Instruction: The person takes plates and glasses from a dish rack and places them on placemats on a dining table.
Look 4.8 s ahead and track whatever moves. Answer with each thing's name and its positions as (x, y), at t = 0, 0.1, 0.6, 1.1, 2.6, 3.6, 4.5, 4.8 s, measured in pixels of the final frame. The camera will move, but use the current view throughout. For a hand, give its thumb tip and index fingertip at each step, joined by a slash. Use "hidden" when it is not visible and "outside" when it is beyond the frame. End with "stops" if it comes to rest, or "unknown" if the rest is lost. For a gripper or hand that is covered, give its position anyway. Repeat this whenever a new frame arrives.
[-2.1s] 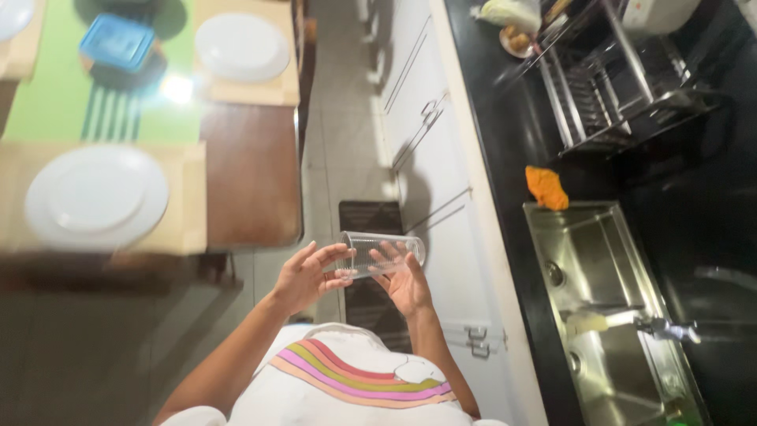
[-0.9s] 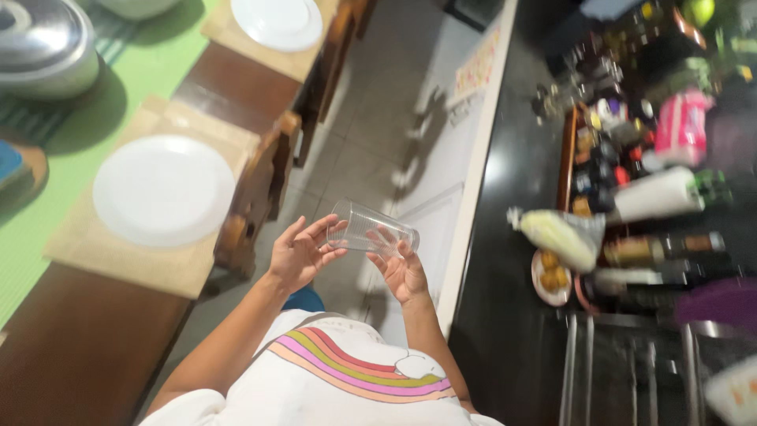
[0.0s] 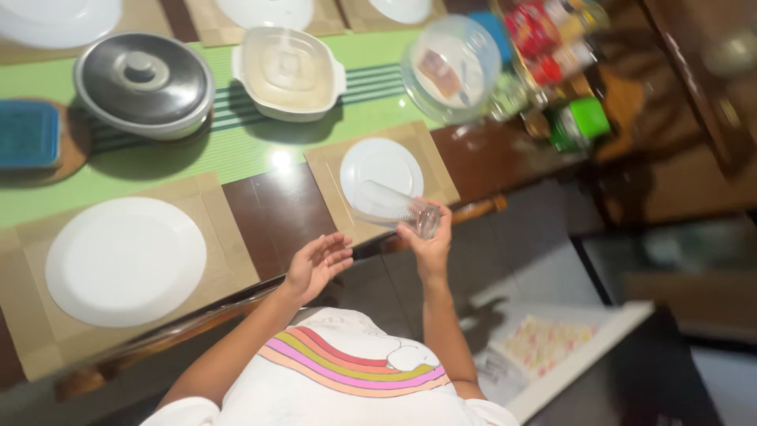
clear drinking glass: (396, 207) (407, 187) (404, 163) (401, 162) (405, 167) hidden hidden hidden
left hand: (321, 238)/(342, 238) (332, 221)/(345, 220) (382, 226)/(351, 180) (384, 223)/(351, 180) (338, 228)/(319, 211) outside outside outside
right hand: (400, 227)/(427, 201) (404, 206)/(428, 174) (401, 178)/(409, 143) (399, 179)/(404, 142) (355, 162)/(359, 135) outside outside unknown

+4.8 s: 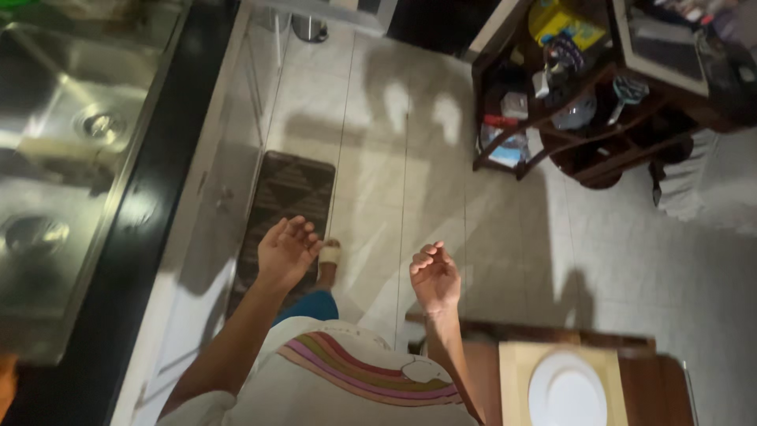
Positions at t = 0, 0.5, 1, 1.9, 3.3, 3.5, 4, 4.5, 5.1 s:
clear ribbed drinking glass: hidden hidden hidden hidden outside outside outside outside (488, 48)
left hand: (282, 220)/(297, 223) (371, 72)/(383, 77) outside outside outside outside outside outside (540, 50)/(515, 51)
right hand: (443, 252)/(441, 246) (474, 109)/(473, 104) (499, 7)/(498, 3) outside outside outside outside outside (463, 41)/(463, 71)

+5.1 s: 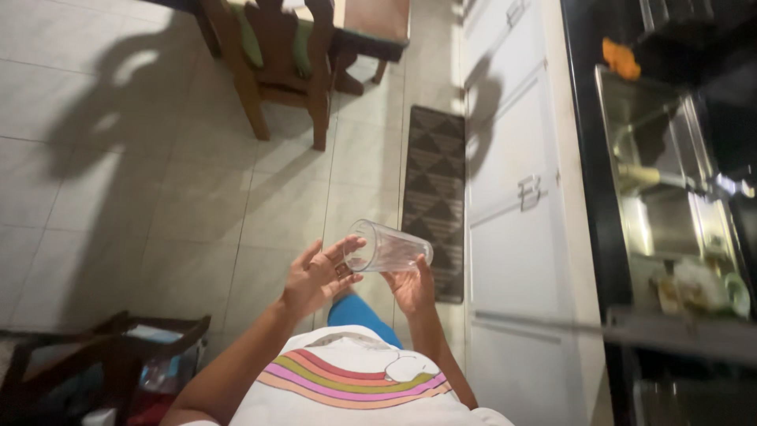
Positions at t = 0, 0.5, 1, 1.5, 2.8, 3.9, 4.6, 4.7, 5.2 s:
clear ribbed drinking glass: (389, 248) (422, 96) (448, 6) outside outside outside outside outside hidden
left hand: (318, 241)/(357, 239) (360, 95)/(390, 97) (396, 8)/(421, 16) outside outside outside outside outside (502, 22)/(493, 20)
right hand: (423, 256)/(400, 240) (448, 110)/(422, 108) (472, 23)/(448, 25) outside outside outside outside outside outside

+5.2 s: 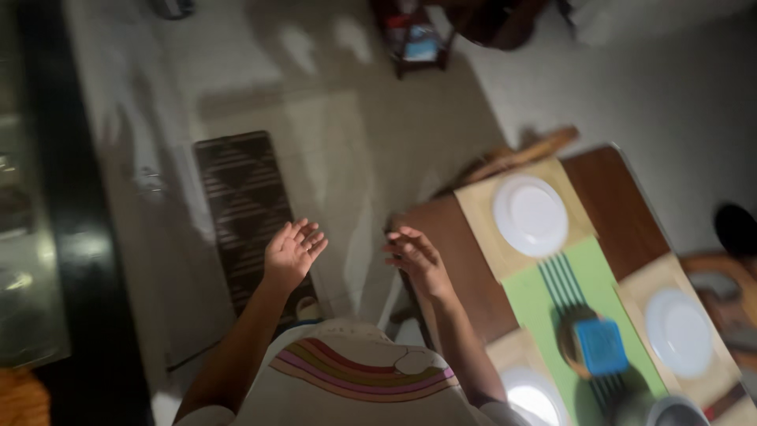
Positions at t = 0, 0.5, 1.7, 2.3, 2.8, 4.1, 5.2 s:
left hand: (288, 225)/(302, 224) (235, 151)/(254, 146) outside outside outside outside outside
right hand: (403, 249)/(396, 233) (376, 144)/(370, 139) outside outside outside outside outside

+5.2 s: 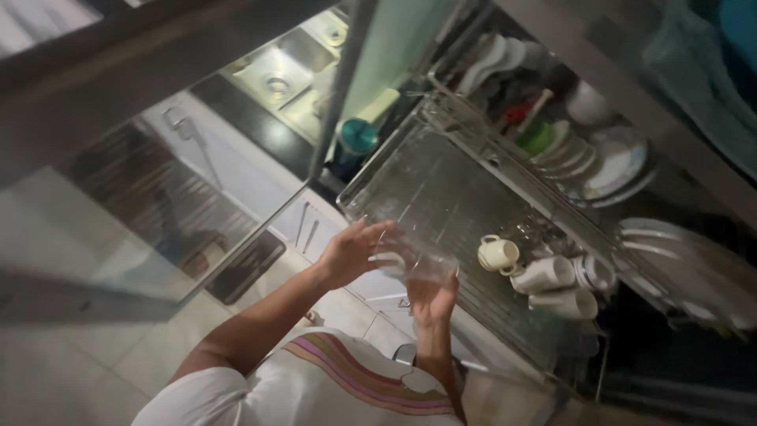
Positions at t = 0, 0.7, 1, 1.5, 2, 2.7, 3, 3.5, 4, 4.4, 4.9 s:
clear drinking glass: (415, 259) outside outside outside hidden hidden hidden hidden hidden hidden hidden
left hand: (363, 219)/(396, 224) (195, 408)/(249, 385) outside outside outside unknown
right hand: (453, 269)/(431, 246) (331, 365)/(305, 356) (178, 410)/(153, 405) outside outside unknown

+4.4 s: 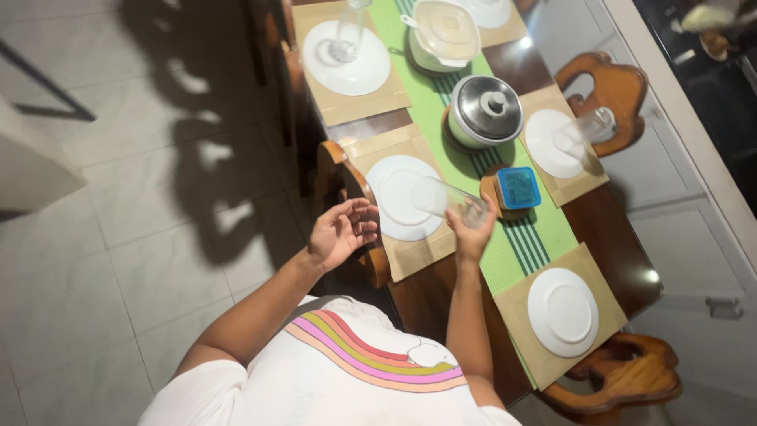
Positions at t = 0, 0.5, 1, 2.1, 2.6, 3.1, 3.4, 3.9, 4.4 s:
clear drinking glass: (451, 202) (420, 164) (425, 155) (470, 253) hidden hidden hidden hidden hidden
left hand: (347, 201)/(365, 204) (348, 144)/(363, 149) (363, 140)/(376, 145) outside outside outside outside outside outside
right hand: (453, 212)/(485, 196) (415, 180)/(445, 162) (412, 181)/(444, 159) outside outside outside outside outside outside

